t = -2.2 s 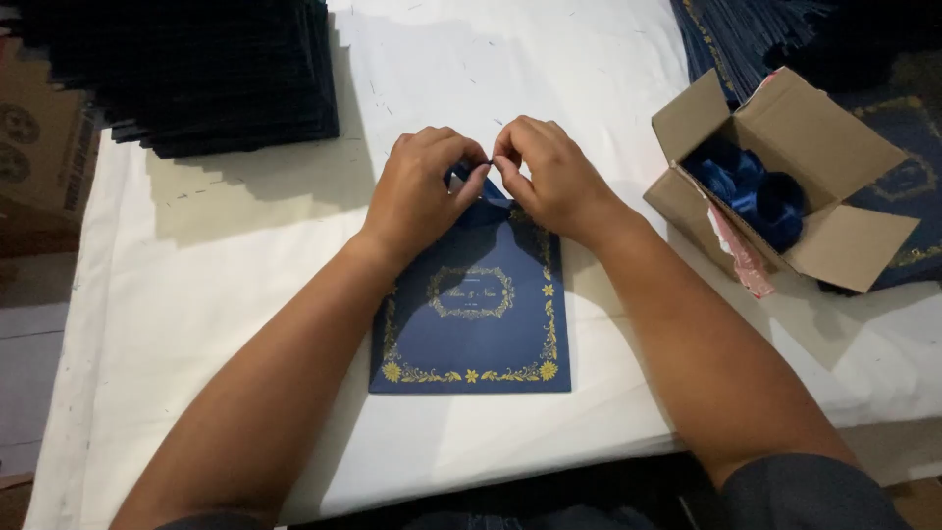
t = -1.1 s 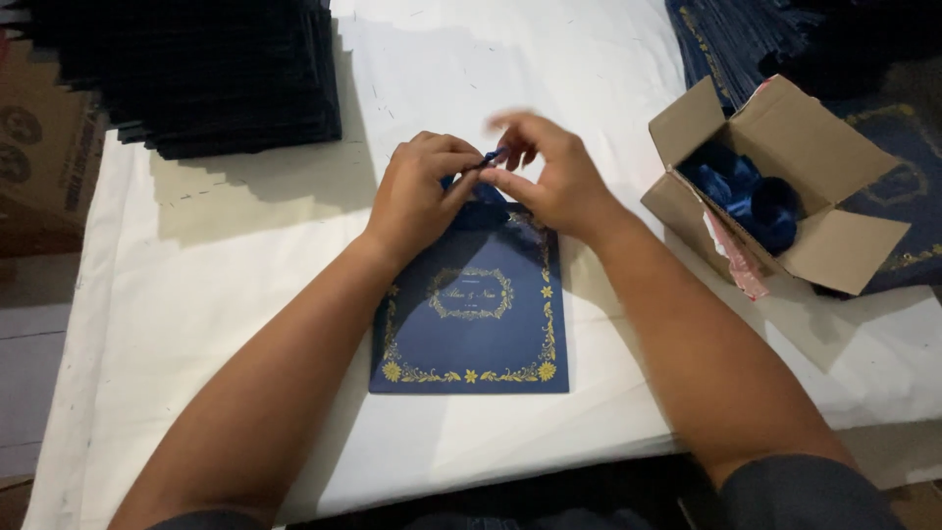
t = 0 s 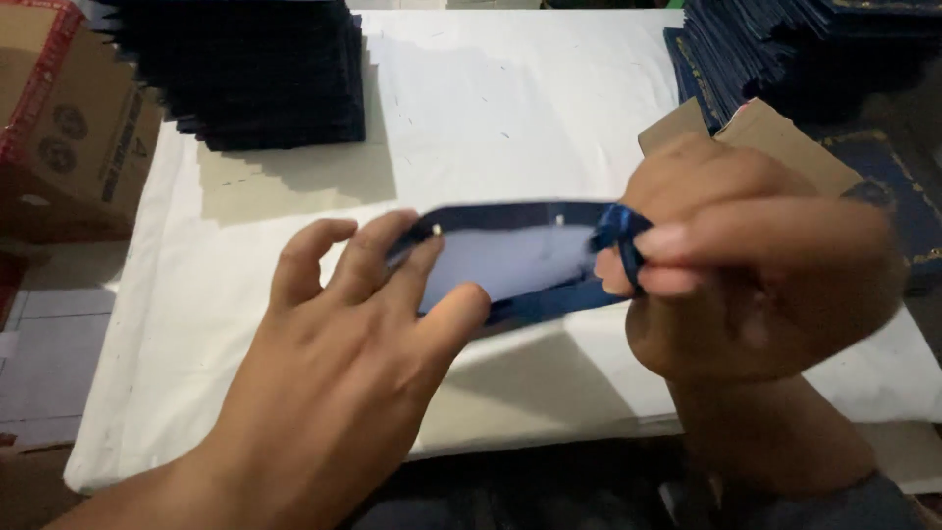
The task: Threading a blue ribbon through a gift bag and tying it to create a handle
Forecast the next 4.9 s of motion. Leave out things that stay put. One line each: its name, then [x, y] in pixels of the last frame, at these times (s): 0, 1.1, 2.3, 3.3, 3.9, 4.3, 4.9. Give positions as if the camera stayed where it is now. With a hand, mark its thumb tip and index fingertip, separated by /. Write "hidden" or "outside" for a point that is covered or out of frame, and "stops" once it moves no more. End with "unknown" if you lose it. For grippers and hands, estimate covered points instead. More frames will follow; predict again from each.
navy gift bag with gold border: [508, 268] [508, 331] [510, 313] [526, 228] [485, 274] stops
blue satin ribbon: [618, 243] [497, 370] [512, 356] hidden hidden hidden hidden
left hand: [404, 322]/[436, 325] [417, 418]/[430, 433] [456, 347]/[445, 324] [326, 148]/[301, 128] [482, 254]/[486, 204] [474, 242]/[487, 205] [472, 243]/[484, 202]
right hand: [657, 269]/[661, 245] [546, 445]/[526, 374] [581, 363]/[603, 318] [532, 286]/[495, 238] [488, 355]/[498, 268] [786, 198]/[795, 195] [780, 180]/[763, 179]

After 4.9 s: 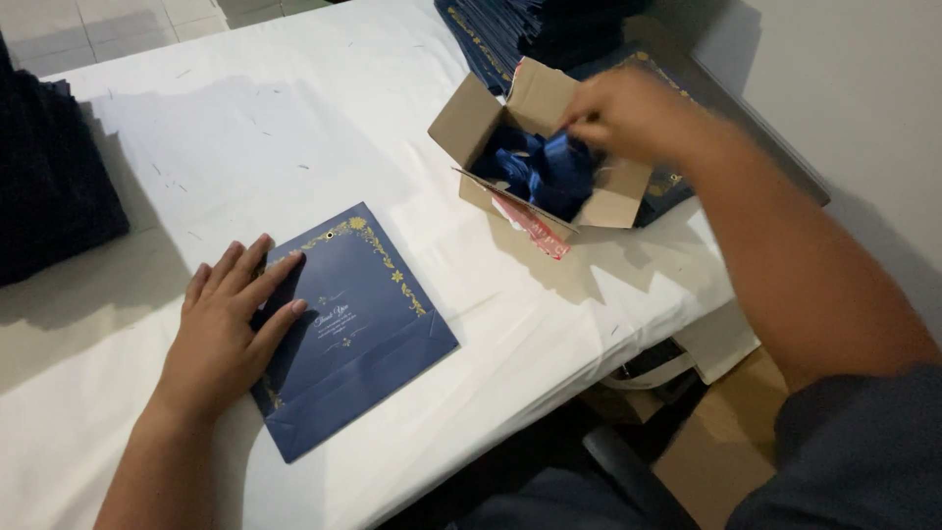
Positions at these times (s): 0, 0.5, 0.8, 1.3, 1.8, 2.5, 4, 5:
blue satin ribbon: [567, 155] [615, 16] [428, 256] [257, 221] [360, 223] [370, 226] stops
left hand: [300, 305]/[299, 253] [301, 301]/[298, 251] [281, 415]/[193, 218] [208, 276]/[220, 298] [318, 336]/[313, 341] [311, 312]/[318, 327] [271, 297]/[270, 287] [272, 302]/[279, 288]
right hand: [573, 131]/[561, 133] [462, 90]/[464, 89] [233, 328]/[236, 327] [383, 138]/[360, 137] [276, 331]/[246, 297] [256, 333]/[226, 294] [289, 284]/[288, 295] [283, 295]/[278, 305]

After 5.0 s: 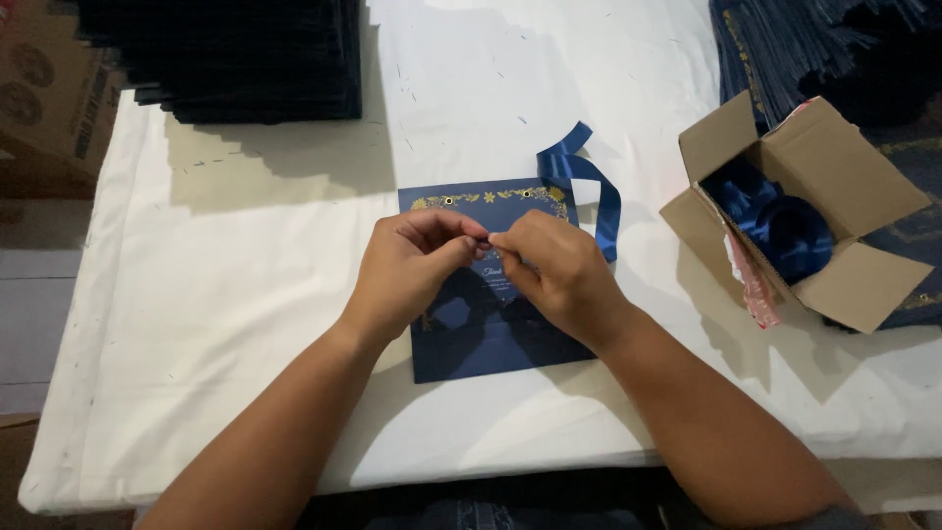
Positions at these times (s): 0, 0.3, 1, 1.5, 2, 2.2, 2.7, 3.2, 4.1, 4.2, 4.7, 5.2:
navy gift bag with gold border: [496, 280] [496, 280] [496, 280] [496, 280] [506, 284] [507, 298] [476, 329] [480, 330] [487, 337] [489, 331] [517, 350] [517, 350]
blue satin ribbon: [608, 213] [614, 223] [618, 222] [614, 211] [582, 169] [556, 165] [619, 209] [615, 211] [606, 189] [571, 177] [569, 231] [578, 221]
left hand: [477, 242]/[488, 232] [486, 249]/[498, 237] [483, 242]/[489, 243] [491, 236]/[493, 231] [506, 205]/[497, 175] [504, 215]/[511, 183] [475, 241]/[476, 243] [477, 250]/[490, 249] [482, 225]/[491, 210] [459, 179]/[462, 164] [480, 186]/[490, 181] [528, 277]/[522, 232]
right hand: [496, 242]/[490, 250] [512, 230]/[489, 228] [499, 236]/[495, 235] [504, 241]/[503, 236] [610, 190]/[618, 196] [564, 191]/[570, 196] [503, 234]/[510, 236] [504, 238]/[512, 243] [477, 278]/[508, 224] [480, 275]/[513, 222] [566, 199]/[584, 220] [569, 181]/[596, 203]

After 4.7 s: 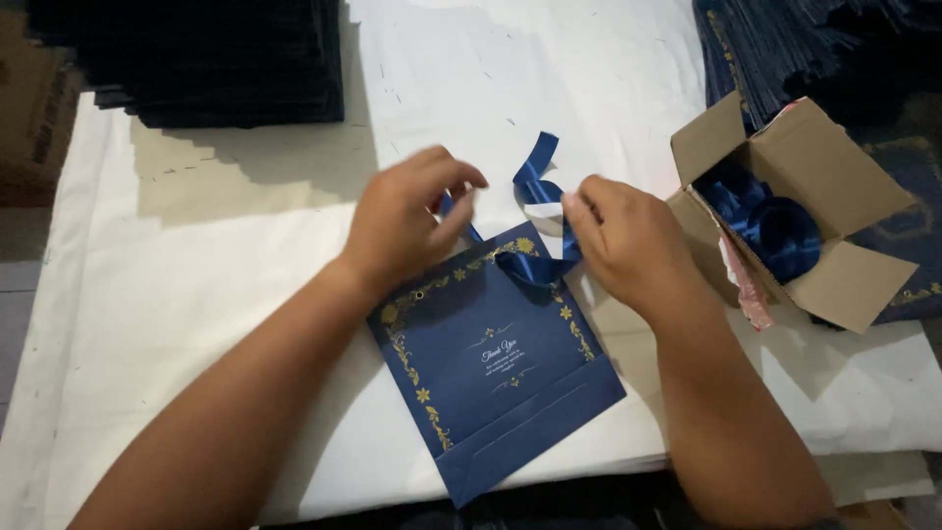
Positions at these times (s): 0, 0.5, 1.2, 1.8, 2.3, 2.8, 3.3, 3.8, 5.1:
blue satin ribbon: [565, 236] [574, 224] [476, 182] [476, 173] [509, 246] [516, 260] [588, 225] stops
left hand: [474, 191]/[485, 185] [525, 283]/[517, 237] [488, 164]/[473, 133] [321, 71]/[392, 88] [496, 248]/[493, 216] [489, 251]/[479, 208] [483, 254]/[488, 245] [476, 251]/[486, 245] [474, 257]/[484, 246]
right hand: [562, 203]/[580, 223] [564, 184]/[592, 206] [489, 237]/[490, 179] [623, 149]/[573, 179] [551, 252]/[530, 192] [481, 273]/[485, 240] [495, 258]/[493, 235] [495, 254]/[492, 253] [497, 252]/[493, 251]

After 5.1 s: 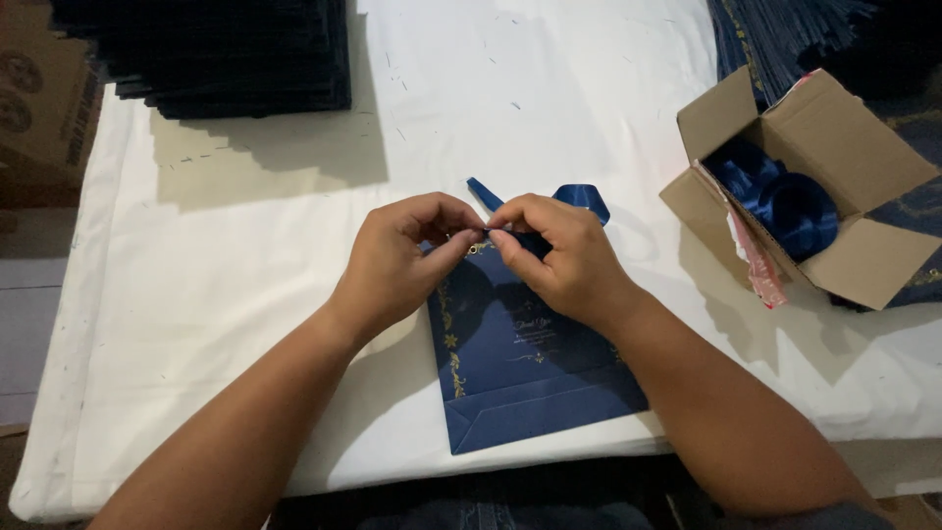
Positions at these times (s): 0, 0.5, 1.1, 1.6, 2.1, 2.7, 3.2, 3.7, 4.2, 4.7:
navy gift bag with gold border: [534, 336] [534, 336] [534, 336] [534, 336] [534, 336] [533, 288] [538, 292] [540, 300] stops
blue satin ribbon: [580, 202] [578, 202] [579, 203] [576, 203] [578, 203] [542, 150] [543, 154] stops
left hand: [473, 235]/[483, 224] [465, 248]/[476, 233] [476, 241]/[479, 216] [468, 238]/[478, 248] [463, 236]/[465, 212] [462, 236]/[457, 230] [456, 231]/[469, 228] [462, 252]/[483, 238] [472, 258]/[487, 235] [467, 261]/[485, 231]
right hand: [495, 229]/[491, 228] [493, 241]/[486, 239] [496, 221]/[486, 230] [482, 245]/[477, 236] [492, 235]/[488, 235] [476, 251]/[484, 253] [484, 244]/[492, 243] [478, 253]/[493, 256] [473, 264]/[499, 278] [479, 265]/[484, 263]

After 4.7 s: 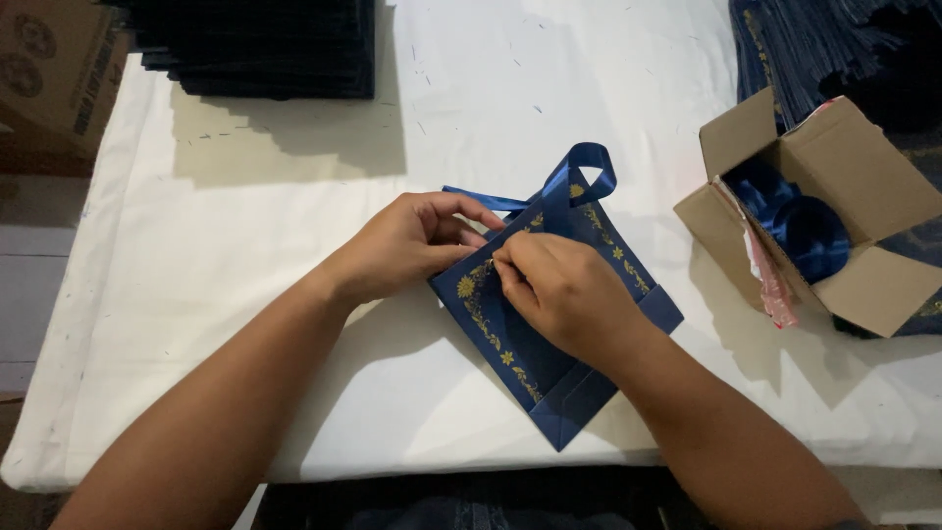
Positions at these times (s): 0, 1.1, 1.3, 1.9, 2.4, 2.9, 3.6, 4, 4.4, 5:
navy gift bag with gold border: [556, 309] [560, 343] [562, 342] [528, 366] stops
blue satin ribbon: [571, 165] [498, 264] [509, 256] [513, 262] [511, 279] stops
left hand: [485, 260]/[506, 232] [428, 179]/[398, 193] [469, 249]/[427, 260] [474, 224]/[459, 225] [477, 224]/[464, 222] [477, 222]/[468, 222] [481, 148]/[474, 117] [504, 170]/[498, 149] [482, 151]/[488, 136] [489, 148]/[498, 130]
right hand: [497, 265]/[502, 263] [618, 160]/[588, 161] [563, 201]/[564, 203] [543, 234]/[552, 237] [542, 212]/[560, 216] [545, 201]/[555, 204] [523, 165]/[525, 153] [549, 149]/[551, 143] [519, 151]/[517, 153] [504, 151]/[523, 143]

